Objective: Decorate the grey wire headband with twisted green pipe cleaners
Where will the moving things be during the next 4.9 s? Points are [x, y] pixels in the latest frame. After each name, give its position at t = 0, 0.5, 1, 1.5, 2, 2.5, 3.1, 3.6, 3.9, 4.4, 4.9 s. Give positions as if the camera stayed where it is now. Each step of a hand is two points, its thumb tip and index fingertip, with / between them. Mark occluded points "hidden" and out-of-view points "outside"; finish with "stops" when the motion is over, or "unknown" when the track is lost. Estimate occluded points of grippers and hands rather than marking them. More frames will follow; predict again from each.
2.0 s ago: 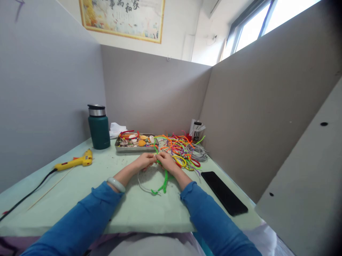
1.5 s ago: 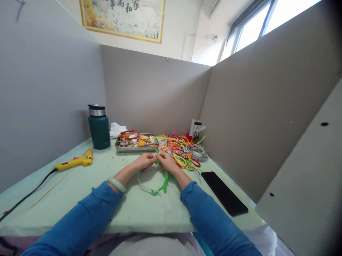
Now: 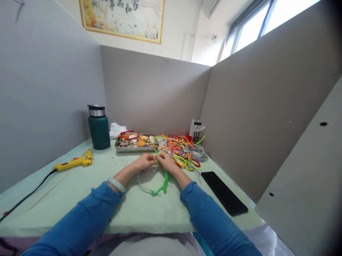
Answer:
left hand: [160, 162]/[155, 164] [160, 162]/[156, 164] [161, 161]/[156, 164] [161, 160]/[156, 163] [161, 160]/[157, 163] [160, 160]/[157, 162] [159, 158]/[158, 157] stops

